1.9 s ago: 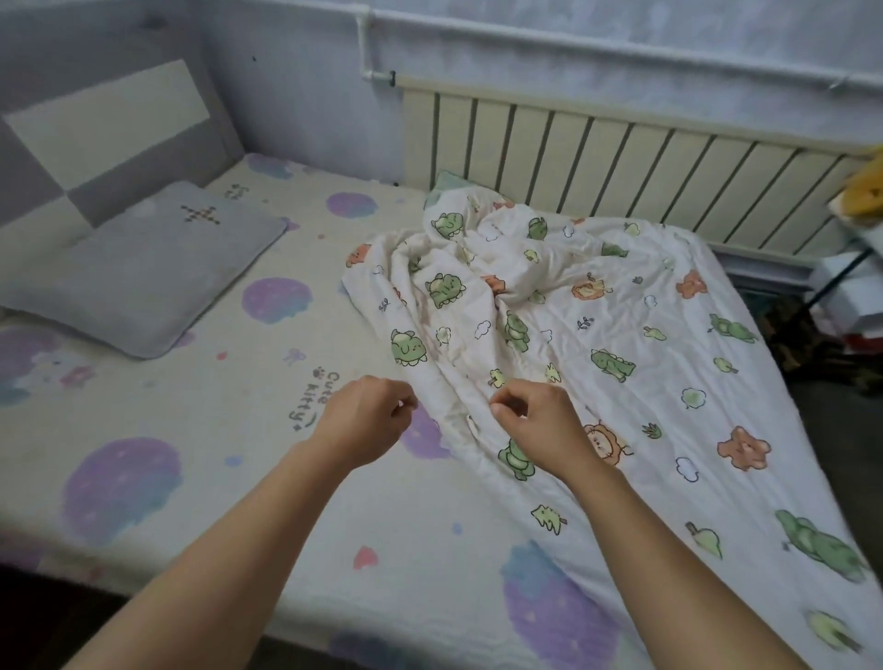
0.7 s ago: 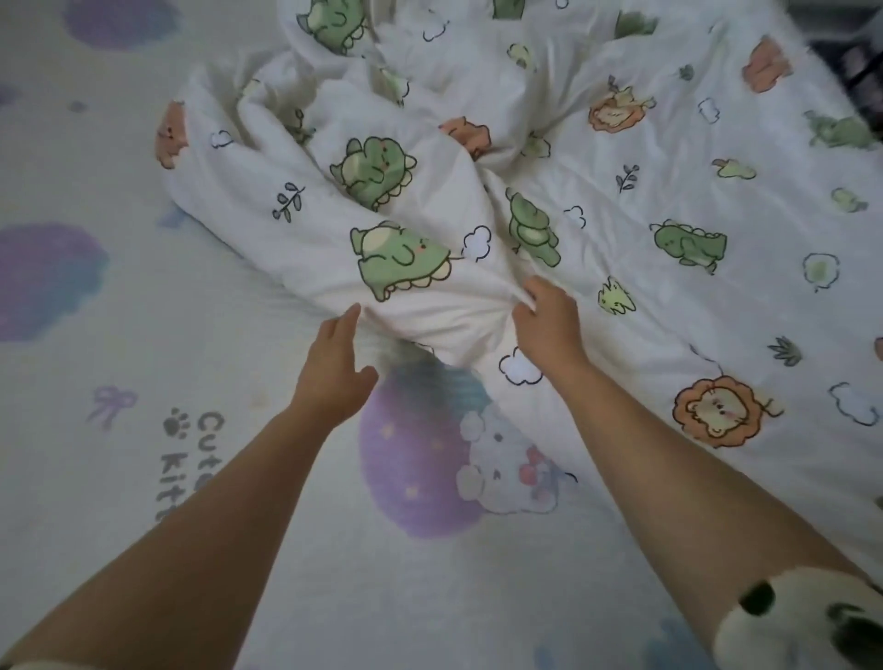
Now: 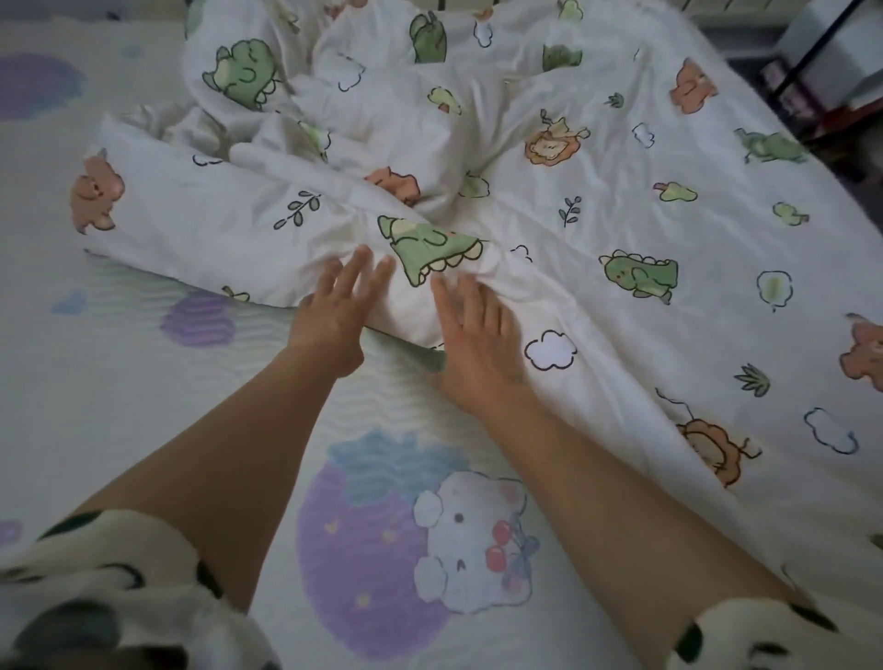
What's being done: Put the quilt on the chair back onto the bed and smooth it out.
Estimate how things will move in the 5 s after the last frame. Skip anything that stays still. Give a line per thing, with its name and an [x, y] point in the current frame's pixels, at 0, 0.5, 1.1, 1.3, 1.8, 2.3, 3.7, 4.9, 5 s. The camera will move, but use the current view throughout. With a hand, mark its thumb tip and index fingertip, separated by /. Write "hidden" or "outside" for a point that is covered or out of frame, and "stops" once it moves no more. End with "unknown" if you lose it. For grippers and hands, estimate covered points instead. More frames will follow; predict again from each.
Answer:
white cartoon animal print quilt: [579, 249] [553, 255] [383, 560] outside outside outside [216, 475] outside outside
left hand: [343, 335]/[383, 252] [282, 309]/[296, 275] outside outside outside outside outside/[24, 505] outside outside
right hand: [445, 366]/[445, 282] [417, 346]/[393, 354] outside outside outside outside [53, 457]/[58, 444] outside outside

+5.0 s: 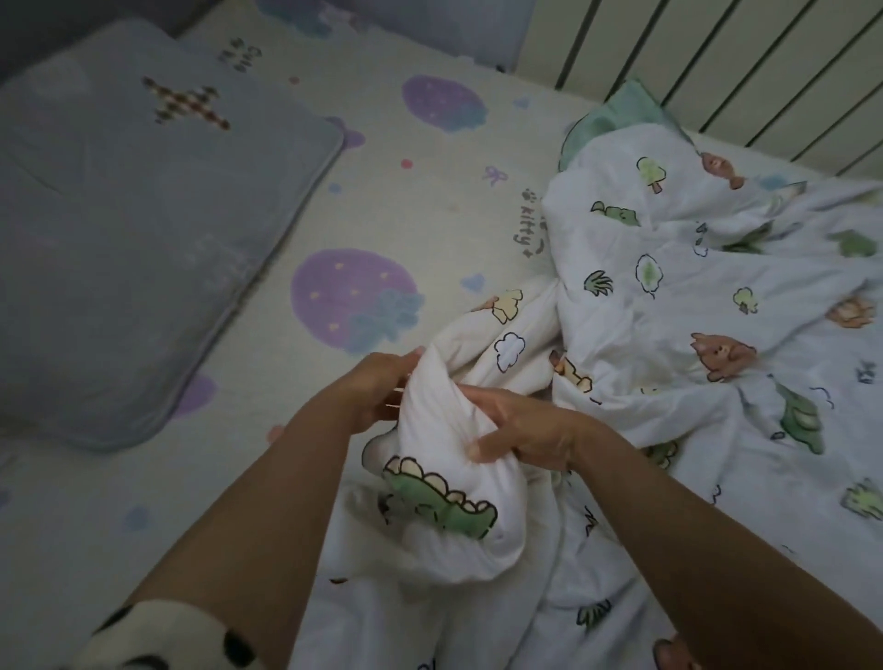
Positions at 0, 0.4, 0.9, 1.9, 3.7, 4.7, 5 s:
white cartoon animal print quilt: [662, 414] [674, 397] [738, 420] [871, 497] [761, 386] [688, 345] [654, 329]
left hand: [427, 355]/[428, 380] [421, 373]/[430, 359] [518, 376]/[533, 370] [730, 433]/[697, 404] [342, 325]/[333, 299] [500, 380]/[475, 298] [470, 348]/[464, 344]
right hand: [464, 466]/[424, 410] [577, 338]/[614, 308] [721, 340]/[716, 348] [807, 435]/[811, 383] [665, 351]/[676, 323] [578, 298]/[594, 286] [532, 298]/[567, 275]

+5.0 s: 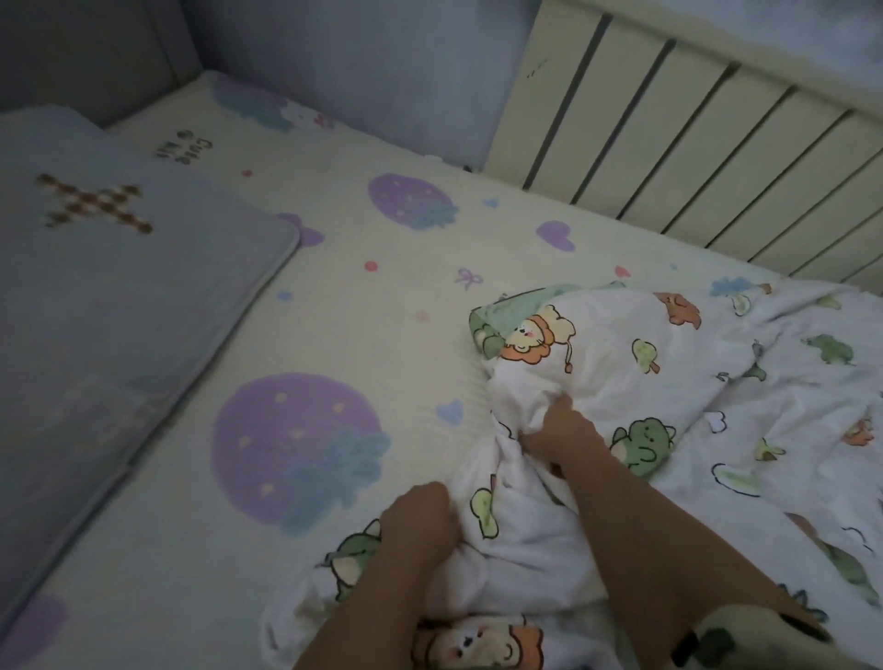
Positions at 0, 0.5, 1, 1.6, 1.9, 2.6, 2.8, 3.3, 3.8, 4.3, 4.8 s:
white cartoon animal print quilt: [669, 477] [507, 359] [479, 357] [555, 522] [539, 660] hidden hidden outside outside outside hidden
left hand: [448, 511]/[439, 500] [235, 209]/[223, 214] [213, 362]/[171, 312] [305, 611]/[295, 578] outside unknown
right hand: [520, 433]/[558, 400] [504, 170]/[518, 160] [349, 313]/[346, 297] [330, 573]/[344, 512] outside/[216, 617] unknown

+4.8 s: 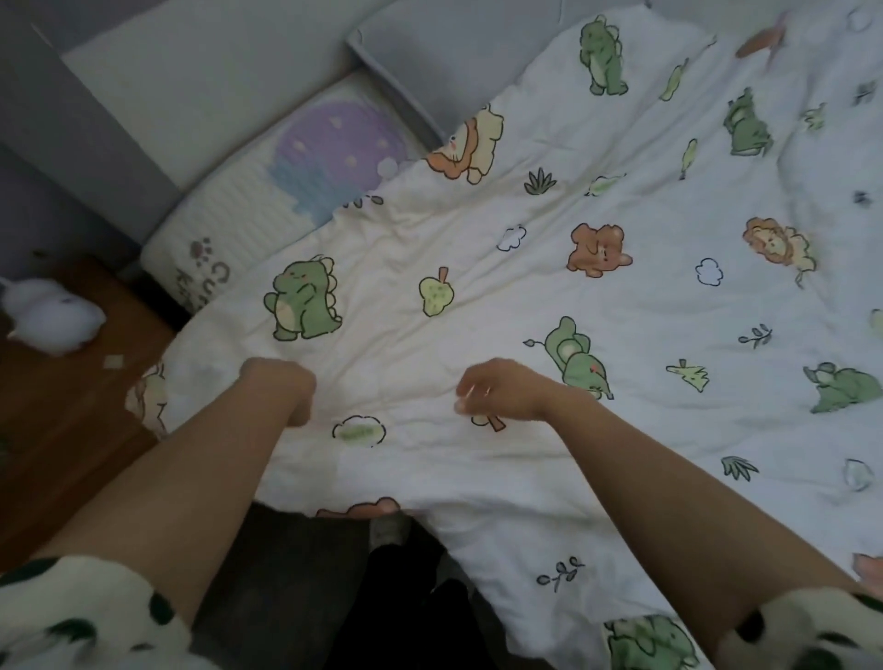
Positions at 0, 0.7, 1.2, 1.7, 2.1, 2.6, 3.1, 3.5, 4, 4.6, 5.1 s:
white cartoon animal print quilt: [607, 318] [616, 348] [638, 374] [652, 391] [663, 405] [698, 321] [674, 216] [619, 184] [605, 154] [669, 181] [669, 172]
left hand: [288, 406]/[293, 392] [452, 507]/[490, 477] [499, 526]/[504, 502] [509, 539]/[505, 538] [572, 567]/[563, 559] [522, 344]/[530, 342] [438, 172]/[428, 138] [445, 151]/[439, 151] [435, 96]/[424, 78] [597, 54]/[611, 19] [572, 86]/[585, 65]
right hand: [454, 409]/[460, 399] [535, 420]/[546, 417] [524, 523]/[546, 519] [573, 560]/[550, 545] [614, 530]/[606, 532] [635, 367]/[630, 375] [583, 122]/[578, 119] [546, 67]/[534, 59] [538, 19]/outside [627, 83]/[654, 53] [597, 91]/[616, 73]

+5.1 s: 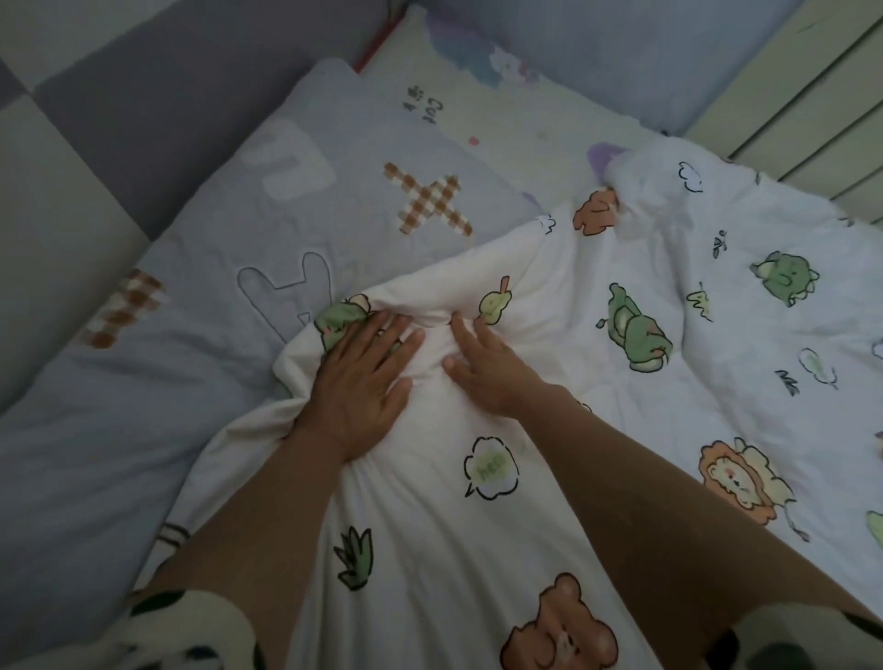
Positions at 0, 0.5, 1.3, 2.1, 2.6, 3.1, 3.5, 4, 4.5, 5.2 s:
white cartoon animal print quilt: [579, 428] [576, 410] [593, 369] [605, 381] [596, 374] [610, 359] [659, 407] [649, 428] [655, 413] [571, 299]
left hand: [404, 378]/[411, 331] [401, 369]/[405, 330] [401, 372]/[400, 335] [404, 378]/[406, 344] [412, 365]/[410, 329] [483, 284]/[488, 255] [566, 331]/[538, 312] [577, 397]/[569, 374] [582, 324]/[562, 317] [503, 222]/[492, 172]
right hand: [442, 358]/[456, 314] [436, 357]/[447, 316] [438, 366]/[448, 324] [446, 371]/[451, 326] [449, 359]/[446, 320] [554, 248]/[525, 225] [619, 376]/[612, 362] [624, 308]/[604, 271] [659, 271]/[654, 276] [541, 199]/[528, 163]

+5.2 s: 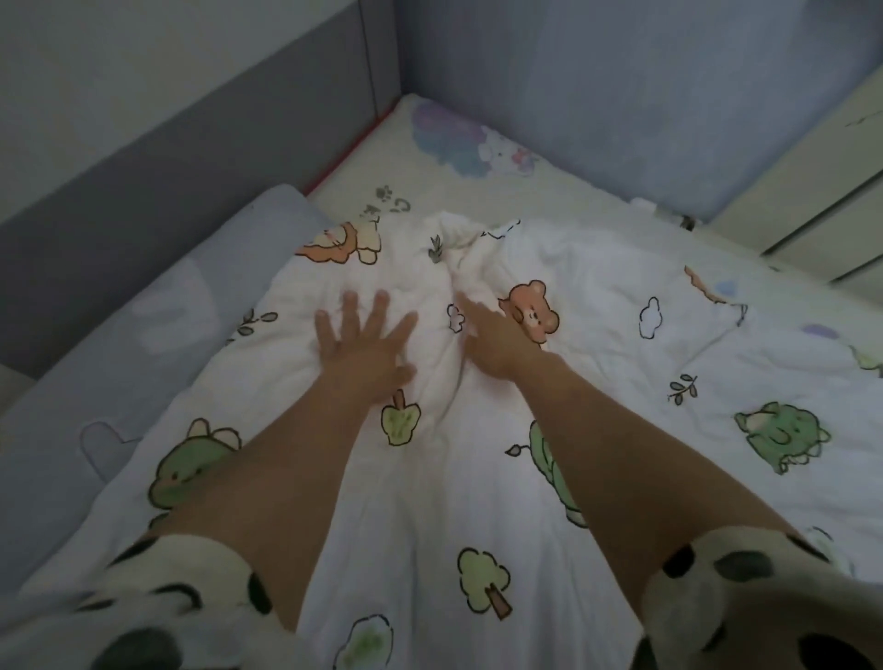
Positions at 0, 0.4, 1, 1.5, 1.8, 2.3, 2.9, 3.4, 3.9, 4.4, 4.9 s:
white cartoon animal print quilt: [497, 442] [463, 445] [545, 445] [567, 435] [586, 426] [572, 396] [572, 396] [572, 396] [572, 396] [572, 396] [566, 400]
left hand: [415, 360]/[411, 303] [406, 375]/[404, 325] [539, 464]/[557, 414] [563, 395]/[572, 357] [573, 393]/[572, 357] [565, 392]/[574, 355] [556, 402]/[568, 366] [559, 394]/[569, 364] [552, 394]/[569, 358] [540, 261]/[548, 220] [543, 266]/[516, 262]
right hand: [467, 332]/[461, 289] [435, 363]/[433, 325] [569, 412]/[586, 369] [582, 384]/[597, 347] [584, 387]/[596, 351] [583, 385]/[593, 350] [588, 379]/[596, 351] [585, 382]/[598, 349] [584, 382]/[594, 344] [631, 275]/[650, 224] [611, 321]/[609, 330]

